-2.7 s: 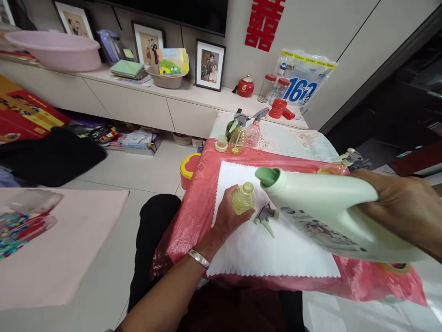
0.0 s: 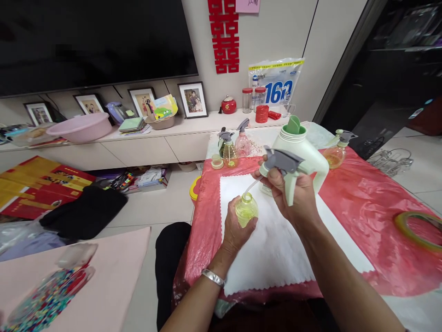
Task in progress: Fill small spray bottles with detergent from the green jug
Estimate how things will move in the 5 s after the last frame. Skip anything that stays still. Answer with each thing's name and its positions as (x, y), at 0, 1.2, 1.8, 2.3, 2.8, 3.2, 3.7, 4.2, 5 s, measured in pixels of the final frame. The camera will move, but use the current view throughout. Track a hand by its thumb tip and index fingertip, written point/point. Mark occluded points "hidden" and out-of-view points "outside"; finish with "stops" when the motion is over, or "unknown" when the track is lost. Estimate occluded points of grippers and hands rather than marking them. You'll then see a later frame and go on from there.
grey trigger spray head: (283, 166) (252, 194) (246, 196) (243, 195) (243, 194) (243, 189) (244, 189) (245, 187) (248, 187)
right hand: (268, 169)/(266, 158) (245, 199)/(242, 191) (242, 203)/(243, 191) (246, 200)/(245, 192) (250, 198)/(242, 196) (246, 203)/(244, 191) (249, 201)/(243, 190) (242, 205)/(242, 191) (249, 199)/(242, 195)

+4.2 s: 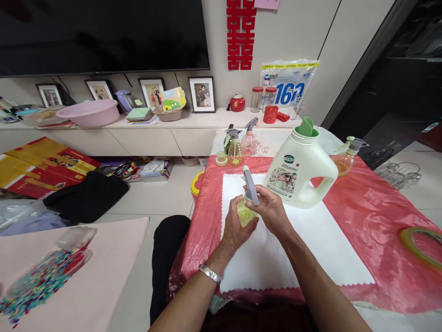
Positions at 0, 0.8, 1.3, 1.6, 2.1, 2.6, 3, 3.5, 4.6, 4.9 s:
small yellow spray bottle: (247, 212) (247, 211) (245, 212) (245, 212) (245, 212) (245, 212) (244, 212) (247, 211) (354, 218) (371, 209)
grey trigger spray head: (250, 186) (253, 186) (253, 187) (253, 188) (253, 189) (253, 188) (252, 189) (256, 190) (434, 199) (434, 194)
left hand: (258, 217)/(244, 198) (258, 217)/(243, 197) (257, 215)/(243, 197) (257, 215)/(243, 197) (257, 215)/(243, 197) (257, 216)/(242, 197) (258, 215)/(242, 197) (259, 217)/(241, 196) (252, 221)/(258, 212) (252, 220)/(258, 212)
right hand: (246, 204)/(246, 190) (253, 198)/(247, 194) (246, 201)/(246, 194) (249, 199)/(244, 193) (250, 197)/(243, 196) (249, 198)/(243, 199) (245, 200)/(242, 194) (245, 209)/(245, 197) (343, 220)/(352, 205) (372, 199)/(380, 198)

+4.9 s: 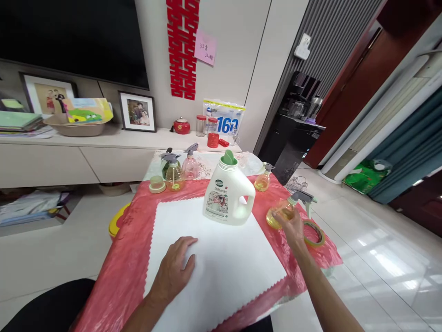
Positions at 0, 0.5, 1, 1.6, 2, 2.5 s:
small yellow spray bottle: (280, 215) (279, 205) (279, 204) (275, 189) stops
grey trigger spray head: (303, 198) (291, 192) (290, 189) (282, 175) stops
right hand: (279, 207)/(284, 205) (277, 200)/(280, 198) (284, 197)/(283, 195) (272, 185)/(281, 182) (272, 186)/(279, 185) (272, 207)/(275, 205)

